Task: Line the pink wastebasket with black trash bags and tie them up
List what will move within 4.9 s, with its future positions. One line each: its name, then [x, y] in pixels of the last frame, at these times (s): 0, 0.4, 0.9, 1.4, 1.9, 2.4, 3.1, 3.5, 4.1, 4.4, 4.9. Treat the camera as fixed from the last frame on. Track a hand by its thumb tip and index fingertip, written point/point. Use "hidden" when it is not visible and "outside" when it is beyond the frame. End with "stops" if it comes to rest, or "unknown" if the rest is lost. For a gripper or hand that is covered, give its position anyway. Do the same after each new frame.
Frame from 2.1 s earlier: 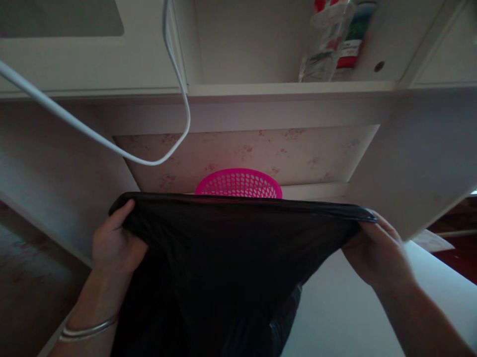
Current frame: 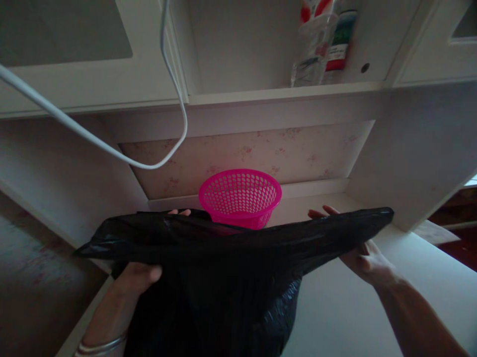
black trash bag: [238, 286] [250, 298] [251, 265] [252, 251] [256, 241] [259, 244] [260, 236] [250, 237] [260, 256] [259, 258] [253, 254]
right hand: [360, 256]/[324, 209] [309, 231]/[301, 233] [291, 225]/[266, 202] [283, 226]/[290, 225] [282, 232]/[271, 220] [263, 253]/[270, 210] [271, 247]/[274, 201] [260, 269]/[240, 230] [262, 225]/[255, 236] [281, 210]/[279, 220] [254, 245]/[261, 245]

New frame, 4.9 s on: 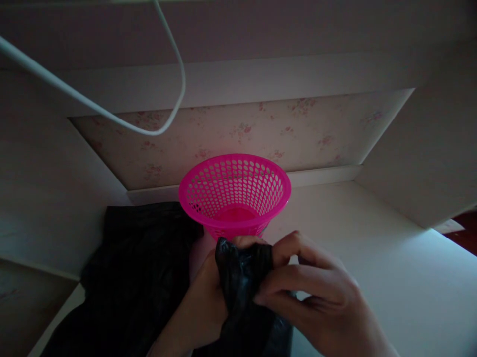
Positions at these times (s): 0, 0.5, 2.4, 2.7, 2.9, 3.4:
black trash bag: [250, 307] [255, 317] [254, 327] outside outside [266, 331]
left hand: [265, 272]/[269, 253] [259, 283]/[284, 260] outside [260, 336]/[290, 353] [272, 307]/[293, 325] [269, 305]/[278, 338]
right hand: [253, 285]/[264, 292] [280, 286]/[250, 257] [285, 231]/[289, 226] [300, 239]/[299, 229] [300, 306]/[287, 252] [252, 322]/[246, 295]

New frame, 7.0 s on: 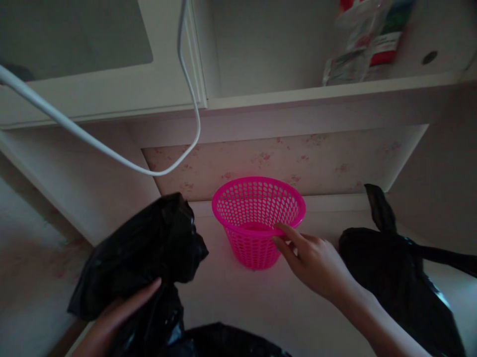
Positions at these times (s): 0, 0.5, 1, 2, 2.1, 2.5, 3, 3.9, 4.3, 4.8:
black trash bag: hidden hidden [263, 230] [235, 228] [236, 231] [236, 240] [242, 236] [251, 232] [251, 240] [260, 253]
pink plastic wastebasket: [257, 222] [267, 259] [273, 283] stops
right hand: [277, 237]/[273, 226] [290, 294]/[282, 290] [319, 196]/[312, 188] [308, 203]/[312, 214] [314, 209]/[327, 228] [285, 220]/[274, 198] [288, 201]/[310, 206] [336, 205]/[318, 204] [322, 208]/[315, 193] [330, 269]/[308, 263]

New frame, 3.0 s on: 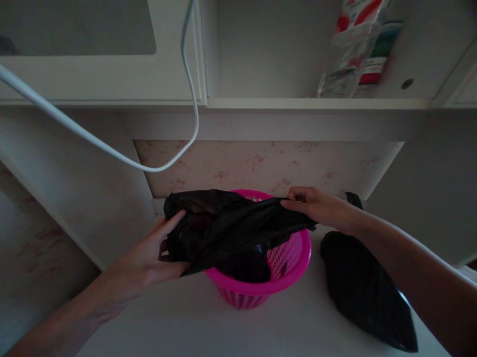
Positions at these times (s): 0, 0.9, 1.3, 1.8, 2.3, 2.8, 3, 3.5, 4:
black trash bag: [231, 233] [240, 230] [240, 238] [248, 250] [256, 241] [255, 249] [259, 260] [253, 261] [251, 263]
left hand: [192, 255]/[185, 210] [193, 250]/[184, 208] [195, 263]/[182, 217] [224, 292]/[235, 253] [203, 252]/[213, 226] [198, 247]/[209, 239] [205, 282]/[219, 274] [205, 216]/[204, 214] [201, 233]/[202, 228]
right hand: [277, 202]/[297, 208] [321, 208]/[304, 206] [307, 211]/[302, 196] [310, 266]/[292, 260] [323, 285]/[322, 293] [335, 246]/[332, 256] [308, 213]/[301, 205] [268, 221]/[265, 199] [258, 224]/[256, 197]

